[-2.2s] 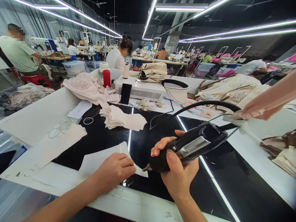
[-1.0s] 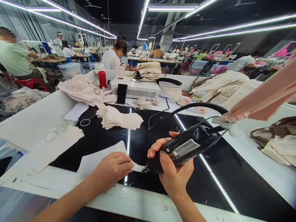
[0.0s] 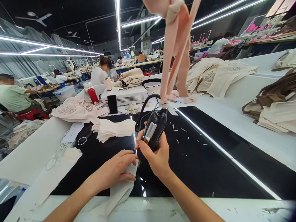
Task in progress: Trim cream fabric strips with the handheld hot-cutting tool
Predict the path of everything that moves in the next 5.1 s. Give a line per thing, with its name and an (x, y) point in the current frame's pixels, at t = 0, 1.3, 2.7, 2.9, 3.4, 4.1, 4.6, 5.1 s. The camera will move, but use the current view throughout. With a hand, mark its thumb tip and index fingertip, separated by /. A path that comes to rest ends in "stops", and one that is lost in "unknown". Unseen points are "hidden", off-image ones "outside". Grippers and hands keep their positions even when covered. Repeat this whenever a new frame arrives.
black handheld hot-cutting tool: (153, 131) (146, 132) (144, 141) (148, 138) (147, 137) (157, 138) (166, 148) (156, 133)
cream fabric piece: (121, 188) (119, 189) (118, 193) (119, 192) (122, 191) (122, 182) stops
left hand: (134, 179)/(135, 169) (129, 181)/(129, 171) (130, 185)/(136, 163) (130, 186)/(134, 169) (126, 176)/(126, 172) (119, 168)/(126, 167) (126, 164)/(129, 164) (125, 166)/(129, 165)
right hand: (138, 138)/(144, 135) (132, 138)/(139, 132) (129, 150)/(134, 142) (130, 148)/(136, 141) (129, 147)/(136, 143) (137, 147)/(145, 137) (147, 155)/(153, 138) (139, 139)/(146, 126)

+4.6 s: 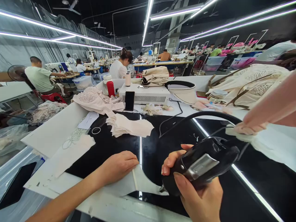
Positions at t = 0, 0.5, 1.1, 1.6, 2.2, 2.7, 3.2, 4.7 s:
black handheld hot-cutting tool: (201, 165) (189, 144) (162, 129) (167, 132) (168, 134) (173, 139) (166, 142) (212, 169)
cream fabric piece: (132, 183) (132, 183) (133, 183) (132, 184) (130, 184) (136, 184) (129, 189) (120, 174)
left hand: (137, 165)/(140, 165) (136, 167)/(140, 167) (136, 166)/(139, 166) (136, 168)/(138, 168) (135, 169)/(138, 168) (138, 177)/(139, 178) (136, 178)/(141, 178) (145, 191)/(150, 191)
right hand: (174, 167)/(182, 148) (166, 145)/(174, 132) (146, 133)/(155, 123) (150, 135)/(159, 125) (151, 138)/(160, 127) (154, 142)/(164, 132) (149, 144)/(157, 136) (176, 167)/(190, 151)

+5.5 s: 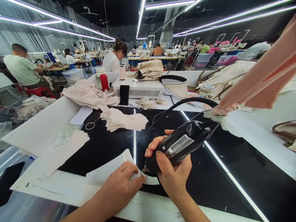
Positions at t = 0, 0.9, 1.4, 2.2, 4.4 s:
black handheld hot-cutting tool: (178, 145) (205, 122) stops
cream fabric piece: (115, 168) (124, 165) (133, 125) (126, 119) (126, 119)
cream fabric piece: hidden hidden hidden (74, 146) (129, 173)
left hand: (138, 179)/(146, 178) (139, 161)/(136, 163) (127, 111)/(130, 108) (88, 125)/(85, 126) (125, 163)/(129, 153)

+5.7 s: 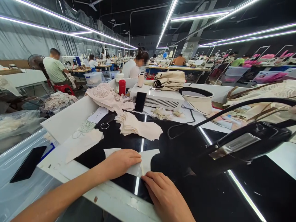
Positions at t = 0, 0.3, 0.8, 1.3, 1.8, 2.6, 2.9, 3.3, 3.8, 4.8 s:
black handheld hot-cutting tool: (236, 147) (236, 147) (236, 147) (235, 143) (227, 175) (212, 170) (211, 172) (210, 173) (206, 170) (206, 167)
cream fabric piece: (136, 163) (137, 163) (134, 164) (130, 160) stops
left hand: (129, 161)/(142, 162) (129, 160)/(142, 161) (129, 164)/(143, 167) (147, 188)/(144, 190) (147, 183)/(148, 189) (148, 185)/(149, 189) (149, 181)/(150, 182) (148, 179)/(151, 183) (147, 186)/(149, 186) (146, 187)/(147, 187)
right hand: (150, 180)/(141, 177) (150, 182)/(140, 180) (200, 191)/(192, 184) (198, 142)/(211, 136) (186, 173)/(198, 150) (173, 169)/(190, 151) (172, 169)/(189, 151) (172, 170)/(188, 152) (173, 170)/(187, 153) (177, 166)/(191, 150)

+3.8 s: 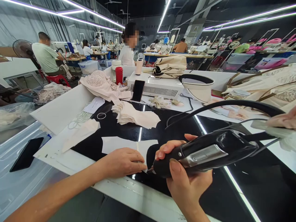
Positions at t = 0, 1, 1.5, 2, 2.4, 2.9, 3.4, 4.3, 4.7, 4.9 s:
black handheld hot-cutting tool: (206, 153) (206, 150) (201, 151) (199, 149) (224, 163) (233, 143) (225, 142) (224, 141) (224, 141) (221, 141)
cream fabric piece: (129, 148) (129, 148) (129, 147) (129, 148) (129, 158) (123, 159) stops
left hand: (144, 170)/(146, 170) (143, 171)/(144, 171) (143, 170)/(145, 171) (143, 170)/(146, 168) (140, 184)/(144, 181) (153, 167)/(159, 166) (151, 166)/(160, 165) stops
right hand: (169, 154)/(185, 138) (174, 151)/(189, 135) (169, 149)/(185, 135) (168, 149)/(184, 135) (181, 157)/(199, 139) (191, 139)/(205, 138) (186, 139)/(202, 138) (186, 140)/(199, 140) (185, 140)/(197, 139) (186, 140)/(196, 138)

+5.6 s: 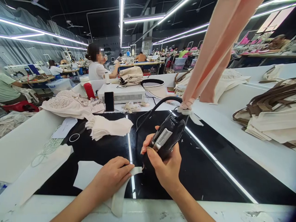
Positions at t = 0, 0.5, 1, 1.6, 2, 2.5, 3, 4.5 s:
black handheld hot-cutting tool: (166, 138) (165, 137) (165, 138) (165, 138) (165, 137) (158, 137) (153, 138) (164, 143)
left hand: (131, 171)/(134, 168) (130, 174)/(131, 177) (130, 175)/(131, 178) (129, 175)/(133, 178) (128, 178)/(134, 180) (128, 178)/(135, 179) (129, 179)/(136, 179) (129, 180)/(133, 180)
right hand: (144, 145)/(154, 135) (145, 145)/(154, 138) (145, 144)/(154, 136) (146, 145)/(155, 137) (145, 144)/(154, 139) (138, 142)/(147, 139) (137, 142)/(145, 136) (143, 148)/(154, 133)

